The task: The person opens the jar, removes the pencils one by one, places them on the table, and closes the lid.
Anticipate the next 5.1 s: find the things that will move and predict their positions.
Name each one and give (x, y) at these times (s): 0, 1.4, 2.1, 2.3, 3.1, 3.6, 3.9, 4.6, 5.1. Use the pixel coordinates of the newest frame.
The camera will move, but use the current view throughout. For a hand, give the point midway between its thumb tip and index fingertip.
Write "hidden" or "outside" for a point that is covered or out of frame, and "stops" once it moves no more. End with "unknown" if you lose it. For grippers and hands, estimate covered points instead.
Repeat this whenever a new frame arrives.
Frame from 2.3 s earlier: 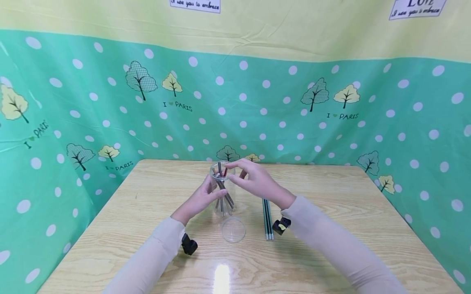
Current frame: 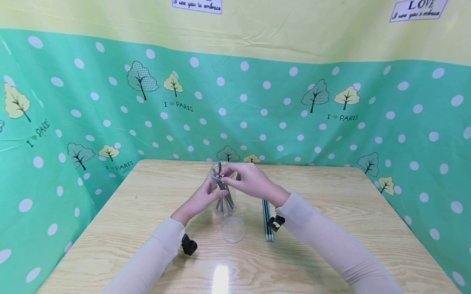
red striped pencil: (226, 192) (225, 179) (228, 171) (228, 169) (243, 154) (251, 149) (257, 151) (272, 169) (276, 181)
right hand: (218, 180) (223, 159) (230, 151) (231, 149) (252, 135) (263, 130) (268, 129) (272, 138) (277, 148)

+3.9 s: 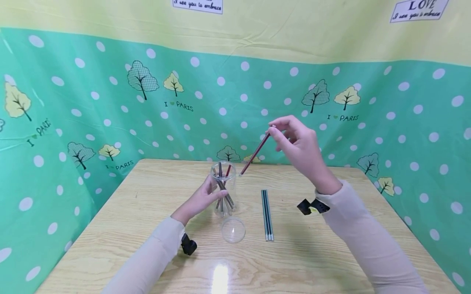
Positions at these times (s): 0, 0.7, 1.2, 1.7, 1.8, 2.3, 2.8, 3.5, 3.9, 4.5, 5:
red striped pencil: (257, 151) (271, 170) (276, 181) (278, 191) (278, 192) (278, 209) (274, 213) stops
right hand: (269, 129) (272, 138) (277, 148) (279, 158) (279, 160) (273, 175) (269, 184) (268, 189) stops

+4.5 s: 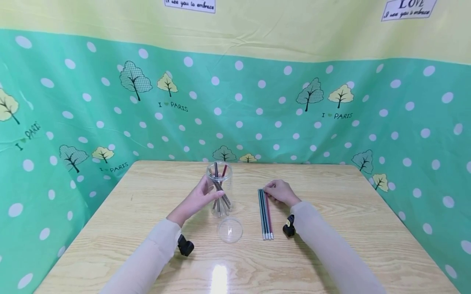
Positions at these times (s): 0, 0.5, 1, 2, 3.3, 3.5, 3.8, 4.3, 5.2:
right hand: (262, 190) (262, 190) (263, 189) (258, 174) (234, 169) (229, 171) (220, 176) (213, 179) (212, 181)

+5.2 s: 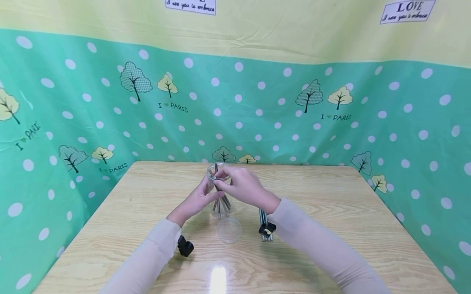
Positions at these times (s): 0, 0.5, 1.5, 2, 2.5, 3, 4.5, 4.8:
black and gold striped pencil: (222, 194) (222, 193) (223, 182) (224, 174) (226, 166) (235, 155) (268, 179) (270, 185)
right hand: (212, 181) (212, 180) (215, 167) (220, 154) (228, 146) (242, 136) (262, 148) (263, 154)

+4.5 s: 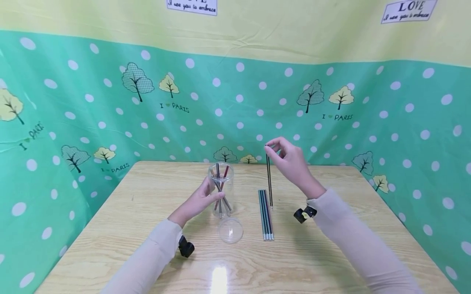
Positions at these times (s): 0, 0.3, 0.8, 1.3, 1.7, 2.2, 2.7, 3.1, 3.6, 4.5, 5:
black and gold striped pencil: (269, 179) (271, 185) (273, 201) (274, 208) (274, 212) stops
right hand: (263, 148) (264, 154) (265, 170) (269, 178) (269, 185) (267, 189) (266, 192) (265, 192) (264, 191) (264, 191) (265, 187)

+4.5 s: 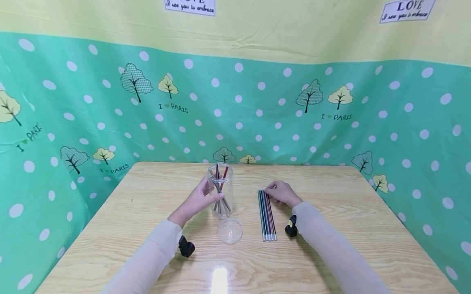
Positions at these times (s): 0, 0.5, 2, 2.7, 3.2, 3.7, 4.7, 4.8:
right hand: (264, 191) (264, 187) (226, 172) (212, 178) stops

